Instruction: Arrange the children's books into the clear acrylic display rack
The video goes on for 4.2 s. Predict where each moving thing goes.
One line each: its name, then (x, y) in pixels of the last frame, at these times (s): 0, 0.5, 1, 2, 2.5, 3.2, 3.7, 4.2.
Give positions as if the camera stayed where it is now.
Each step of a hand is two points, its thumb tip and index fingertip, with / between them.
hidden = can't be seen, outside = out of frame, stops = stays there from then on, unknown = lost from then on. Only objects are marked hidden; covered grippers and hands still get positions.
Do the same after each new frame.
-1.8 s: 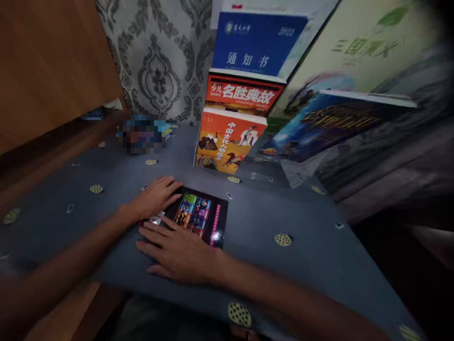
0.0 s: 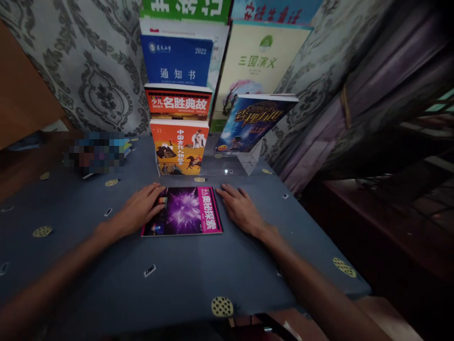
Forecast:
black and magenta book with purple starburst cover: (182, 211) (187, 224) (184, 221) (188, 218) (194, 219) (193, 220) (173, 223) (171, 223)
left hand: (163, 203)/(166, 192) (162, 216)/(159, 213) (166, 217)/(161, 213) (165, 212)/(161, 213) (184, 214)/(187, 194) (185, 212)/(182, 197) (160, 201)/(157, 203) (173, 200)/(190, 186)
right hand: (225, 199)/(215, 190) (161, 224)/(163, 201) (198, 210)/(200, 190) (173, 292)/(163, 276) (199, 242)/(191, 239) (206, 221)/(204, 203) (192, 197)/(188, 181) (201, 188)/(196, 180)

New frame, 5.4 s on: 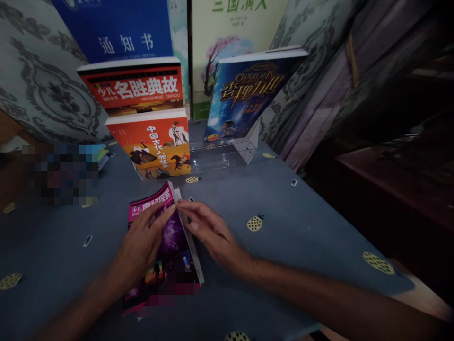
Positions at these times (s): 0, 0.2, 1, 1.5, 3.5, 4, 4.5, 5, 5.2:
black and magenta book with purple starburst cover: (162, 244) (163, 244) (157, 249) (155, 252) (148, 252) (160, 228) (187, 199) (281, 107) (293, 66)
left hand: (159, 226)/(174, 205) (158, 228)/(179, 210) (157, 230)/(175, 219) (155, 230)/(180, 219) (117, 206)/(127, 201) (125, 238)/(131, 215) unknown
right hand: (187, 222)/(178, 209) (189, 223)/(180, 214) (187, 224)/(188, 212) (177, 241)/(178, 239) (177, 244)/(176, 236) (207, 230)/(195, 228) (233, 193)/(225, 195) (319, 94)/(301, 95) (339, 48)/(323, 49)

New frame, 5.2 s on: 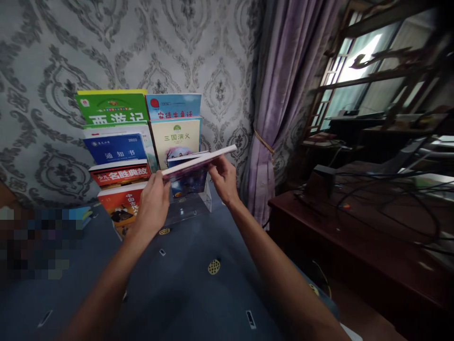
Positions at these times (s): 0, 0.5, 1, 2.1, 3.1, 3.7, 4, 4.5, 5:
black and magenta book with purple starburst cover: (194, 169) (187, 168) (186, 172) (187, 168) (188, 173) stops
left hand: (167, 182)/(171, 179) (168, 178)/(169, 177) (171, 181)/(168, 176) (174, 177)/(166, 166) (173, 183)/(170, 172) (171, 186)/(167, 174) (170, 186)/(168, 176) (173, 186)/(167, 179) (172, 185)/(164, 175)
right hand: (208, 164)/(205, 163) (204, 164)/(199, 162) (204, 170)/(200, 170) (204, 170)/(201, 171) (204, 176)/(200, 167) (207, 176)/(199, 164) (206, 174)/(201, 164) (205, 174)/(201, 165) (207, 176)/(203, 172)

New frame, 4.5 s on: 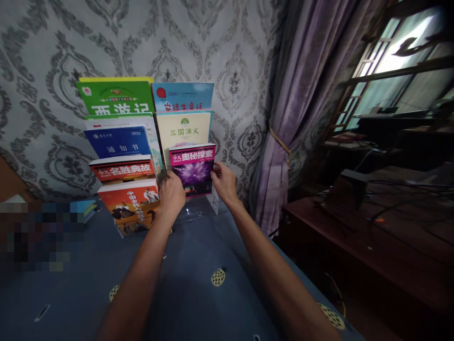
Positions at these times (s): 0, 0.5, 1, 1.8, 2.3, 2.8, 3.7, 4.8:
black and blue book with Earth cover: (43, 235) (43, 235) (43, 235) (43, 235) (43, 235) (43, 235) (41, 232) (49, 269)
left hand: (177, 185)/(172, 176) (177, 184)/(169, 172) (175, 184)/(170, 173) (187, 221)/(192, 206) (184, 220)/(188, 206) (190, 226)/(193, 210) (62, 239)/(52, 225) (61, 282)/(71, 263)
right hand: (212, 173)/(209, 163) (215, 176)/(210, 172) (190, 185)/(182, 181) (189, 186)/(182, 180) (189, 182)/(184, 181) (186, 184)/(182, 183) (167, 215)/(175, 221) (135, 266)/(142, 270)

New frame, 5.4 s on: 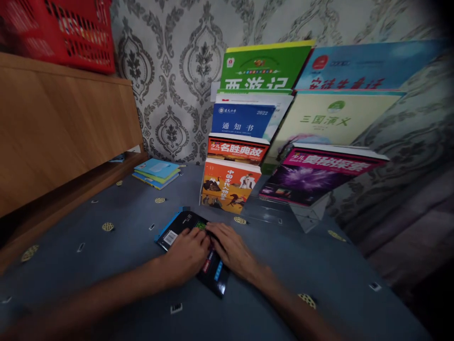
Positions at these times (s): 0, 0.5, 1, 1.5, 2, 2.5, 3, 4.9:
black and blue book with Earth cover: (199, 250) (197, 246) (201, 247) (201, 245) (208, 250) (203, 247) (197, 242) (191, 230)
left hand: (207, 249)/(209, 242) (185, 216)/(189, 210) (180, 217)/(187, 209) (182, 217)/(186, 209) (186, 225)/(193, 217) (181, 226)/(189, 218) (174, 224)/(186, 219) (179, 205)/(186, 214)
right hand: (213, 238)/(201, 230) (205, 239)/(198, 233) (184, 234)/(185, 217) (204, 256)/(213, 230) (196, 294)/(197, 251) (197, 291)/(196, 251) (199, 295)/(200, 256) (208, 266)/(211, 270)

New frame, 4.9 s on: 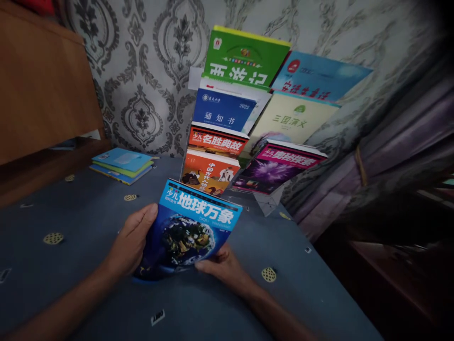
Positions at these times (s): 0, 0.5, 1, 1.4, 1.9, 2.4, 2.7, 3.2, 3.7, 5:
black and blue book with Earth cover: (186, 235) (180, 243) (187, 253) (186, 253) (185, 259) (186, 258) (186, 256) (192, 251) stops
left hand: (161, 203)/(168, 212) (155, 205)/(160, 206) (171, 215)/(167, 220) (174, 220)/(165, 222) (175, 223)/(168, 222) (177, 225)/(167, 220) (171, 222)/(165, 213) (200, 282)/(214, 264) (189, 247)/(195, 234) (189, 245)/(199, 229)
right hand: (195, 265)/(196, 267) (196, 264)/(193, 260) (205, 244)/(210, 241) (156, 285)/(153, 242) (189, 228)/(193, 210) (203, 271)/(200, 242) (211, 290)/(203, 260) (227, 268)/(216, 249) (214, 268)/(210, 244) (214, 245)/(215, 228)

